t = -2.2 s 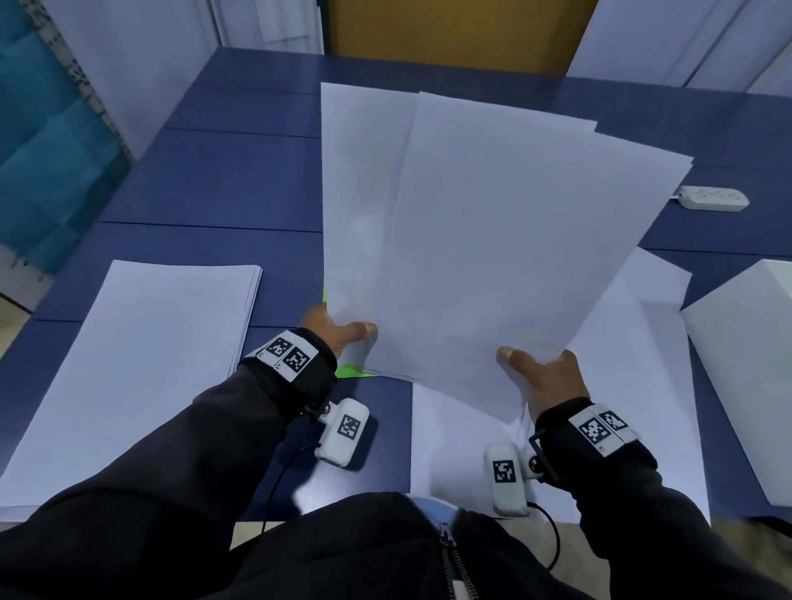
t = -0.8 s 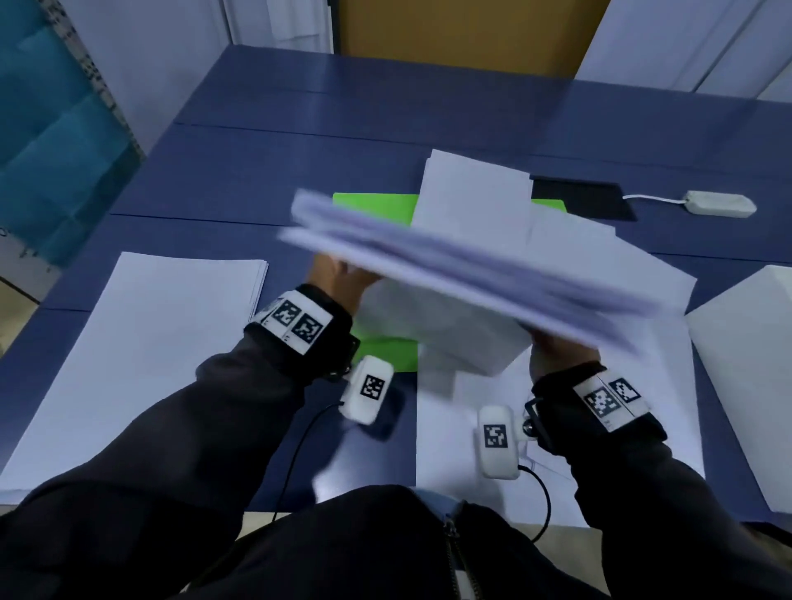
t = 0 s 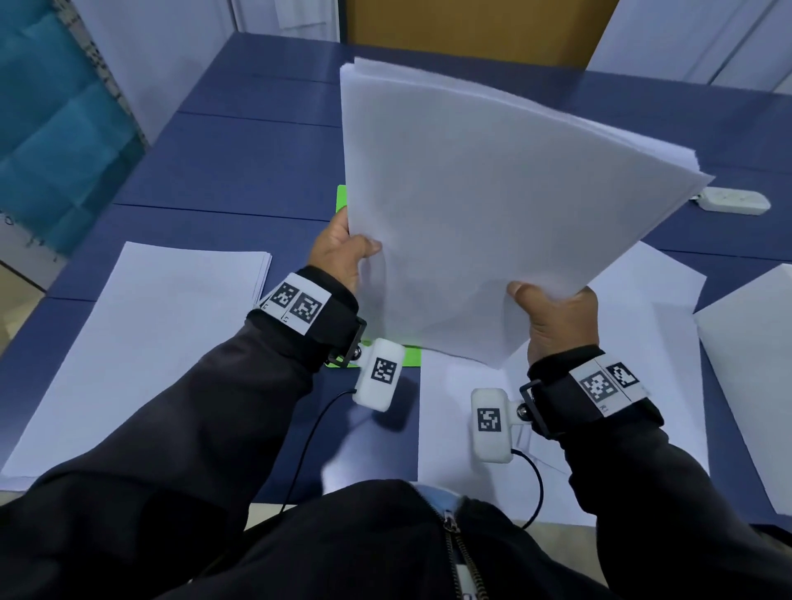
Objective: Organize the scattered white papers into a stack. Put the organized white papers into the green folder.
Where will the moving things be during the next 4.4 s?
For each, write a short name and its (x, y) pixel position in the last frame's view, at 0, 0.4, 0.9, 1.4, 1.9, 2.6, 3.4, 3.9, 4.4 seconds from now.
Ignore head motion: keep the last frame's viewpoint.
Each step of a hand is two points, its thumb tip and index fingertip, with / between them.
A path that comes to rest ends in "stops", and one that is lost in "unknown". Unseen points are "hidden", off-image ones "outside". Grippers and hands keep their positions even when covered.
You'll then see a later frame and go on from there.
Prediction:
bundle of white papers: (483, 210) (474, 217) (370, 240) (251, 302) (243, 337) (146, 330) stops
left hand: (381, 252)/(380, 211) (382, 291)/(378, 273) (243, 288)/(240, 277) (78, 358)/(80, 351) (63, 378)/(75, 363) (86, 374)/(64, 360) (373, 284)/(363, 275) (420, 248)/(400, 233) (427, 243)/(408, 233)
right hand: (506, 286)/(520, 270) (478, 315)/(491, 304) (369, 310)/(393, 315) (241, 358)/(243, 356) (206, 383)/(215, 385) (230, 375)/(234, 372) (426, 293)/(426, 295) (479, 244)/(484, 240) (491, 248)/(482, 250)

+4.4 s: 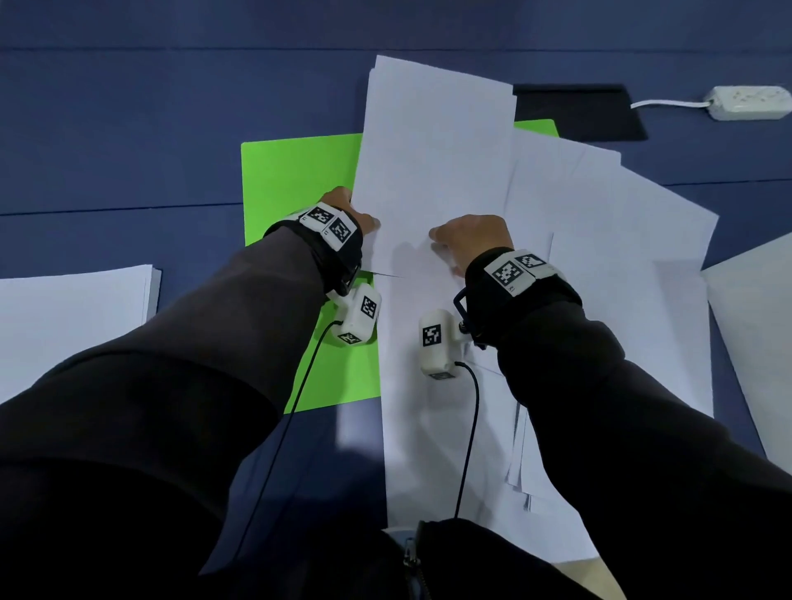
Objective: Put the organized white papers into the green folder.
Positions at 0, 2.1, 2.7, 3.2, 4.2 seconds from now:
bundle of white papers: (437, 161) (418, 189) (450, 171) (530, 177) (489, 337)
left hand: (373, 218)/(347, 203) (285, 259)/(291, 255) (333, 319)/(324, 307) (364, 316)/(357, 292) (403, 329)/(368, 293)
right hand: (454, 226)/(442, 228) (476, 280)/(481, 307) (462, 326)/(484, 319) (546, 313)/(546, 296) (548, 417)/(563, 407)

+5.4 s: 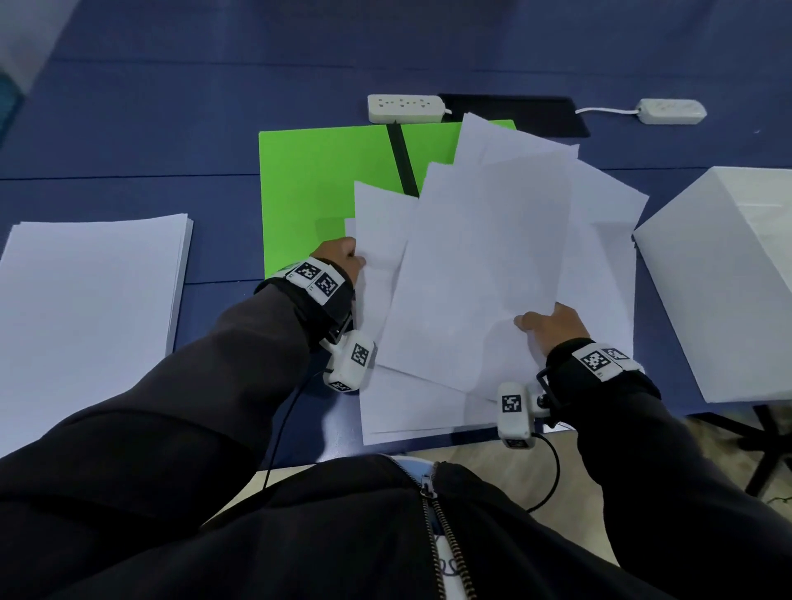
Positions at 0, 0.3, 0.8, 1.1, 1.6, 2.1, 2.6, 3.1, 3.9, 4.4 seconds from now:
bundle of white papers: (476, 278) (458, 280) (462, 293) (460, 289) (458, 290) (492, 268) (480, 258) (487, 248) (406, 313) (465, 312)
creased white paper sheet: (384, 247) (373, 250) (391, 252) (388, 244) (389, 251) (283, 193) (284, 170) (376, 301) hidden hidden
left hand: (359, 259)/(353, 266) (368, 288)/(354, 290) (369, 297)/(364, 266) (375, 287)/(358, 236) (372, 283)/(364, 268) (207, 180)/(208, 205) (192, 160)/(202, 152) (296, 236)/(289, 245) (327, 248)/(320, 260) (368, 262)/(333, 223)
right hand: (520, 321)/(525, 323) (508, 324)/(510, 325) (509, 333)/(516, 334) (508, 333)/(511, 332) (507, 334)/(510, 334) (532, 315)/(536, 313) (497, 310)/(496, 304) (455, 334)/(449, 317) (461, 321)/(459, 321) (521, 336)/(518, 330)

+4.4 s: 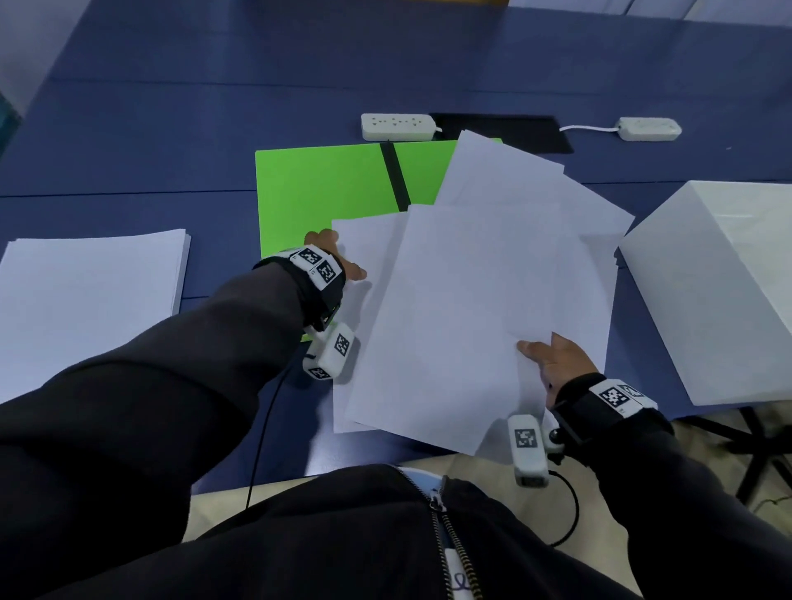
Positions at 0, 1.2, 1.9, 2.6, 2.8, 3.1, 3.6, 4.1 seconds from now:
bundle of white papers: (460, 322) (442, 318) (464, 300) (472, 299) (473, 298) (472, 279) (377, 312) (370, 224)
few white paper sheets: (368, 272) (365, 274) (326, 275) (289, 279) (320, 288) (371, 322) hidden hidden
left hand: (365, 274)/(330, 237) (370, 254)/(349, 215) (256, 240)/(257, 241) (179, 241)/(199, 223) (222, 250)/(239, 231) (273, 269)/(282, 266) (275, 256)/(288, 260) (259, 244)/(255, 206)
right hand: (515, 344)/(512, 338) (498, 344)/(492, 335) (515, 328)/(514, 323) (506, 319)/(500, 309) (488, 325)/(483, 314) (444, 340)/(437, 324) (444, 305)/(433, 305) (420, 280)/(425, 274)

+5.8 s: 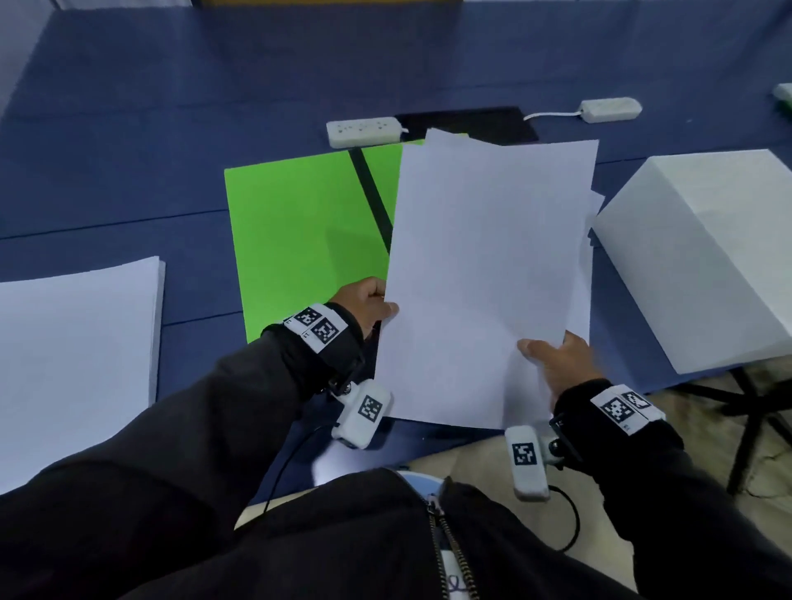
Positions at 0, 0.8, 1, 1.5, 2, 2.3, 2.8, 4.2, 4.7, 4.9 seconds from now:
bundle of white papers: (489, 278) (577, 313) (572, 312) (576, 319) (573, 319) (569, 311) (569, 288) (690, 328) (677, 357) (670, 355)
few white paper sheets: hidden (470, 293) (466, 291) (479, 276) (492, 261) (478, 256) (445, 234) (549, 301) (544, 329) (540, 328)
left hand: (406, 309)/(394, 302) (442, 323)/(434, 304) (448, 332)/(444, 319) (481, 321)/(461, 317) (483, 307)/(464, 303) (442, 285)/(436, 276) (405, 279)/(402, 257) (463, 318)/(435, 278) (475, 314)/(452, 258) unknown
right hand: (512, 340)/(519, 335) (599, 376)/(602, 373) (592, 378)/(598, 374) (593, 380)/(597, 372) (590, 377)/(593, 374) (592, 380)/(596, 377) (588, 360)/(586, 350) (691, 414)/(700, 401) (687, 438)/(696, 418) unknown

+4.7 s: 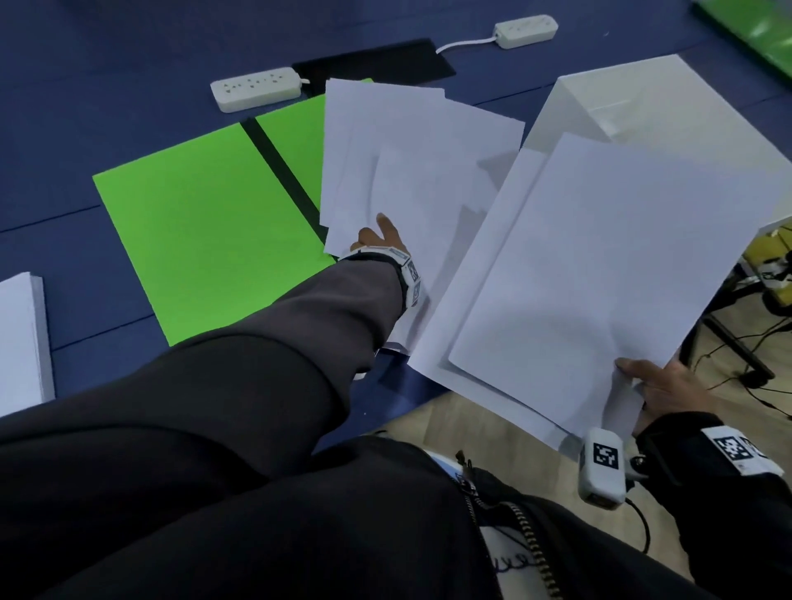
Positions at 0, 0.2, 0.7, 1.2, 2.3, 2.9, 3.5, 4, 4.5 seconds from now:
bundle of white papers: (600, 285) (595, 283) (582, 281) (524, 268) (445, 228) (363, 189) (320, 232) (347, 210) (425, 154)
few white paper sheets: (377, 161) (377, 161) (387, 168) (234, 179) (337, 266) hidden hidden hidden hidden

